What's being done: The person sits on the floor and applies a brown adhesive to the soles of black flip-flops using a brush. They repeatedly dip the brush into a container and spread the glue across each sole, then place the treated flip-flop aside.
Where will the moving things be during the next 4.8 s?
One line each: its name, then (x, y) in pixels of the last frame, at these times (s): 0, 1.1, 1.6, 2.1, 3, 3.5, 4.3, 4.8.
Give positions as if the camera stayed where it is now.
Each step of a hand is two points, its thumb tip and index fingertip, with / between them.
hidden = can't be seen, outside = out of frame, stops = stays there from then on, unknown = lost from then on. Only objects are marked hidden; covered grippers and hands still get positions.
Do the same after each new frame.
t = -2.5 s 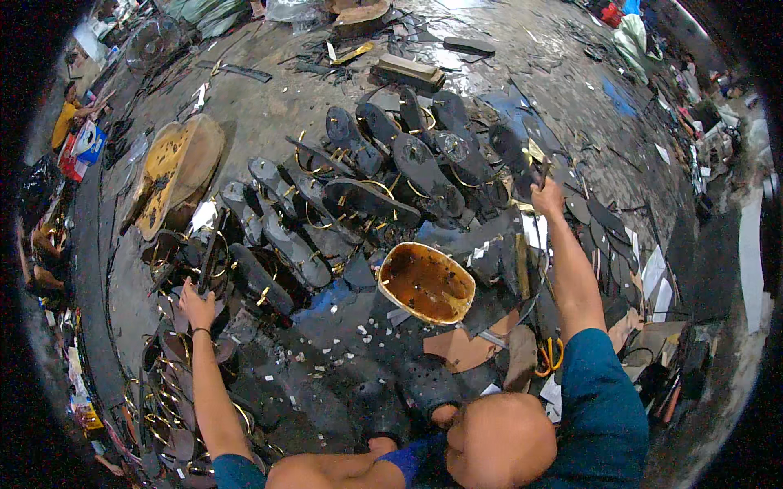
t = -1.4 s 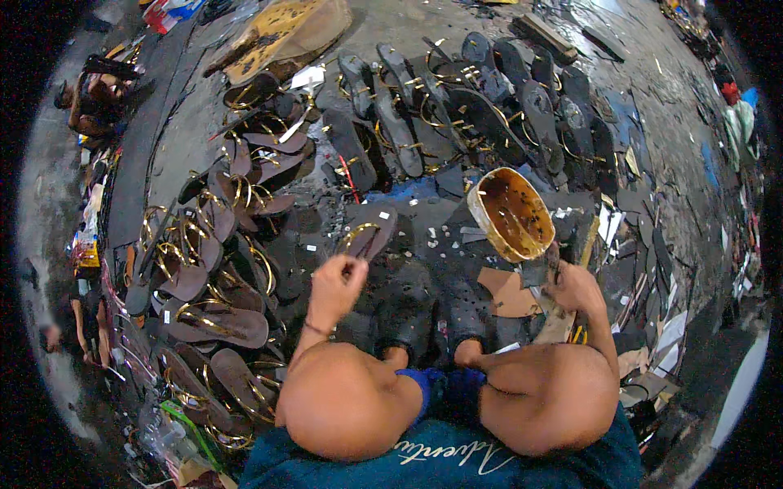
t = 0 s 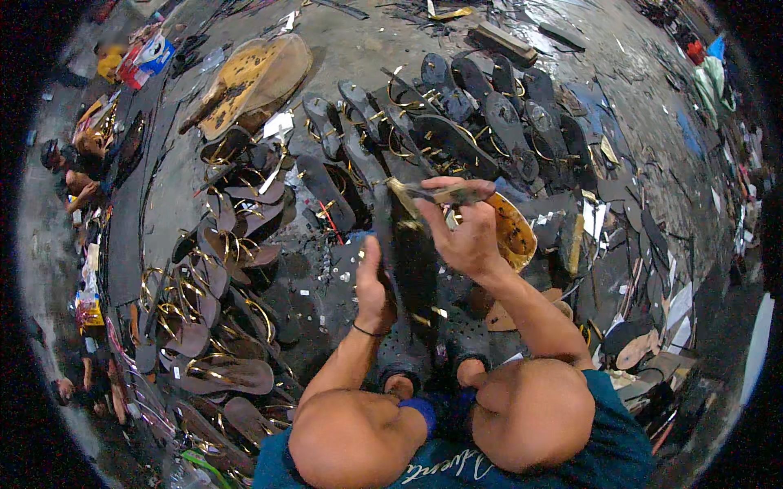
wooden-handled glue brush: (438, 194) (403, 218) (400, 216) (366, 263) (489, 239) (534, 236) (533, 277) (429, 217)
black-soled flip-flop with gold straps: (410, 263) (340, 207) (340, 201) (338, 204) (344, 103) stops
black-soled flip-flop with gold straps: (226, 144) (226, 144) (226, 144) (226, 144) (226, 144) (231, 151) (376, 300) (387, 283)
left hand: (368, 241)/(397, 231) (315, 230)/(358, 216) (324, 225)/(366, 221) (322, 227)/(374, 223) (285, 144)/(267, 144) (242, 127)/(234, 137) (399, 324)/(389, 296) (350, 245)/(378, 234)
right hand: (418, 224)/(424, 211) (382, 238)/(390, 223) (374, 236)/(377, 222) (361, 259)/(364, 246) (472, 246)/(474, 239) (522, 236)/(525, 231) (526, 286)/(533, 273) (402, 239)/(406, 225)

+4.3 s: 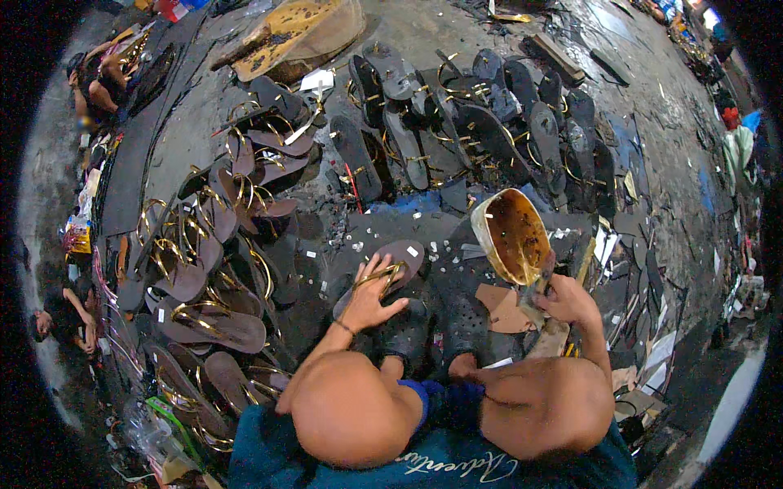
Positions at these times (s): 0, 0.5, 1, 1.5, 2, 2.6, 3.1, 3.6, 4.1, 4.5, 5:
wooden-handled glue brush: (541, 281) (467, 200) (487, 179) (480, 193) (407, 243) (449, 204) (503, 204) (529, 231) (542, 252) (545, 259) (550, 238)
black-soled flip-flop with gold straps: (383, 274) (410, 258) (422, 234) (379, 277) (403, 168) (375, 176) (428, 150) (424, 74) stops
black-soled flip-flop with gold straps: (276, 97) (276, 97) (276, 97) (276, 97) (276, 97) (276, 97) (276, 97) (276, 97) (276, 97) (258, 111) (280, 150)
left hand: (401, 303)/(396, 273) (377, 212)/(406, 207) (390, 216)/(405, 207) (345, 235)/(395, 233) (375, 175)/(440, 194) (341, 177)/(380, 167) (414, 142)/(443, 147) (370, 159)/(373, 156) (287, 132)/(301, 97) (271, 137)/(277, 110) (264, 185)/(278, 167)
right hand: (534, 288)/(540, 278) (437, 215)/(443, 202) (456, 192)/(461, 182) (487, 186)/(473, 185) (418, 227)/(421, 213) (437, 209)/(446, 200) (479, 212)/(481, 205) (511, 231)/(512, 226) (535, 248)/(537, 247) (538, 253)/(539, 252) (546, 232)/(547, 228)

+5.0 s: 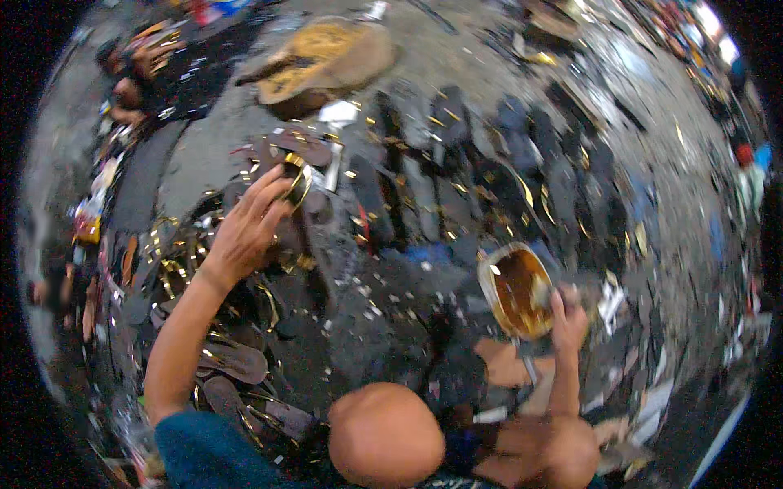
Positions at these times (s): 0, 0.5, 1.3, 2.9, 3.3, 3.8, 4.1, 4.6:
wooden-handled glue brush: (557, 297) (561, 292) (566, 320) (499, 264) (445, 265) (454, 265) (441, 271) (549, 184)
black-soled flip-flop with gold straps: (289, 196) (353, 361) (356, 326) (383, 364) (366, 252) (368, 246) (378, 253) (535, 138)
left hand: (271, 226)/(286, 211) (331, 356)/(322, 327) (380, 328)/(367, 309) (367, 319)/(390, 320) (341, 240)/(401, 238) (327, 234)/(379, 228) (337, 244)/(390, 241) (344, 380)/(313, 359)
right hand: (553, 292)/(554, 286) (546, 298)/(557, 294) (544, 332)/(555, 324) (491, 267)/(477, 263) (434, 269)/(442, 254) (434, 277)/(440, 266) (422, 290)/(425, 281) (536, 174)/(534, 184)

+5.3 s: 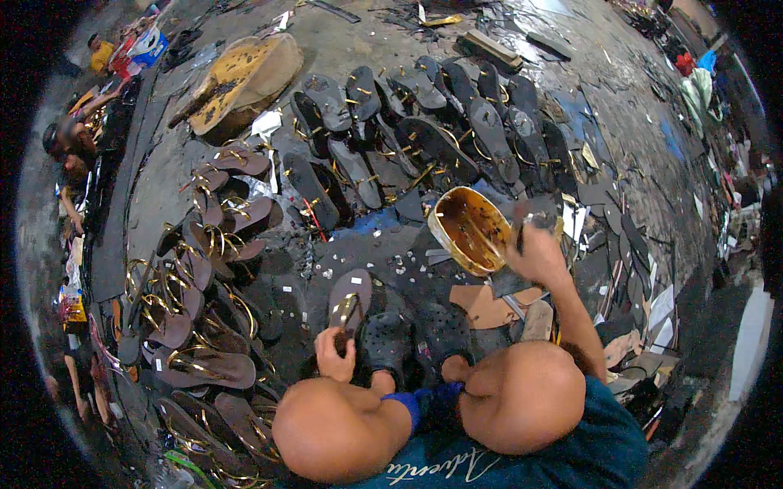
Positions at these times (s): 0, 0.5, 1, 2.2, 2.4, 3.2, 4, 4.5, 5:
wooden-handled glue brush: (516, 232) (407, 207) (402, 236) (413, 185) (399, 213) (360, 266) (494, 238) (501, 226) (512, 212)
black-soled flip-flop with gold straps: (349, 306) (367, 267) (362, 249) (338, 209) (319, 207) (342, 207) (284, 125) stops
black-soled flip-flop with gold straps: (240, 160) (240, 160) (240, 160) (240, 160) (240, 160) (240, 160) (244, 159) (242, 160) (347, 286)
black-soled flip-flop with gold straps: hidden hidden hidden (214, 176) (214, 176) (214, 176) (214, 176) (224, 171) (301, 294)
left hand: (354, 341)/(338, 324) (333, 239)/(351, 224) (331, 233)/(353, 219) (312, 214)/(362, 207) (289, 212)/(333, 203) (322, 218)/(349, 218) (260, 162)/(221, 152) (233, 174)/(223, 174) (362, 318)/(345, 285)
right hand: (512, 246)/(520, 230) (392, 223)/(399, 202) (386, 234)/(391, 219) (369, 225)/(371, 211) (380, 229)/(386, 216) (357, 270)/(358, 258) (478, 246)/(482, 239) (497, 228)/(500, 223) (498, 230)/(507, 221)

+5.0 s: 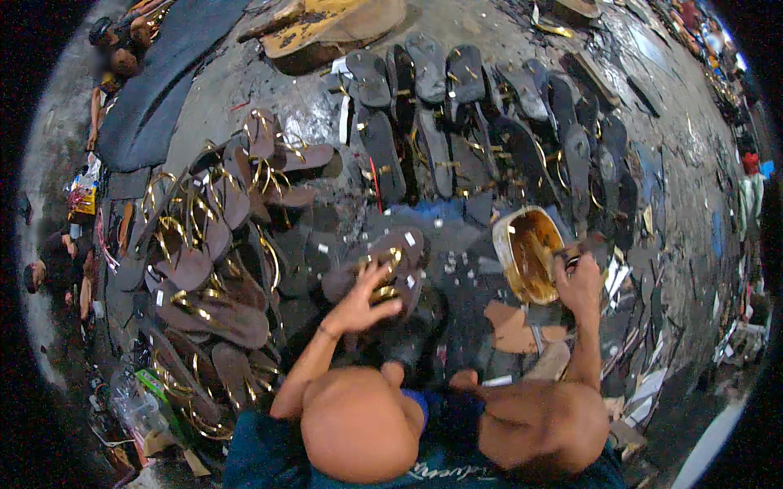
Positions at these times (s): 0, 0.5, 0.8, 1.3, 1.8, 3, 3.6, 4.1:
wooden-handled glue brush: (573, 252) (608, 268) (577, 198) (518, 198) (502, 227) (517, 217) (491, 203) (500, 202)
black-soled flip-flop with gold straps: (394, 271) (385, 222) (414, 226) (447, 262) (405, 282) (399, 178) (419, 181) (386, 173)
black-soled flip-flop with gold straps: (355, 276) (430, 343) stops
left hand: (394, 305)/(386, 265) (393, 223)/(393, 198) (364, 181)/(392, 173) (404, 219)/(437, 211) (387, 229)/(429, 235) (368, 173)/(415, 170) (374, 175)/(419, 174) (362, 177)/(400, 166)
right hand: (554, 263)/(565, 257) (594, 278)/(587, 257) (555, 200)/(552, 180) (484, 216)/(493, 203) (510, 223)/(495, 214) (486, 215)/(480, 209) (455, 223)/(456, 209) (478, 209)/(481, 201)

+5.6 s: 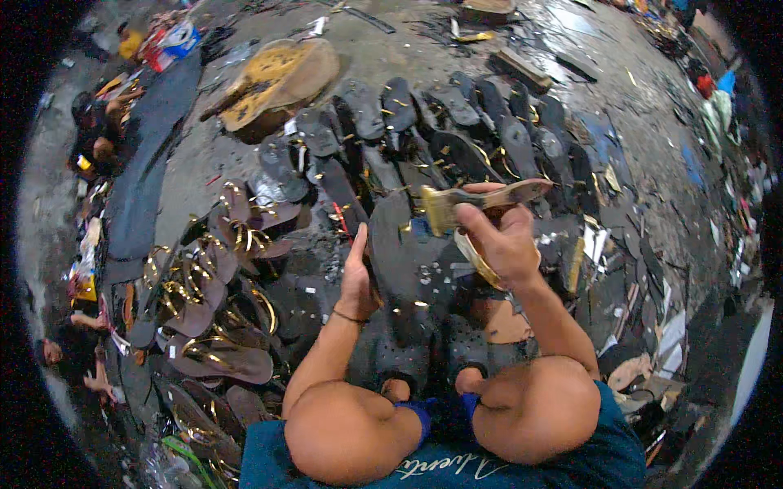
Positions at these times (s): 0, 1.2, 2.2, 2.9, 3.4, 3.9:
wooden-handled glue brush: (482, 199) (440, 234) (414, 233) (449, 208) (441, 238) (481, 139)
black-soled flip-flop with gold straps: (398, 269) (364, 287) (342, 207) (344, 206) (345, 220) (451, 96)
left hand: (368, 230)/(397, 227) (329, 268)/(373, 263) (313, 214)/(355, 199) (312, 212)/(347, 196) (325, 216)/(366, 207) (168, 267)/(150, 258)
right hand: (462, 213)/(465, 194) (436, 226)/(428, 236) (398, 238)/(404, 225) (412, 218)/(416, 215) (415, 260)/(417, 255) (475, 132)/(475, 142)

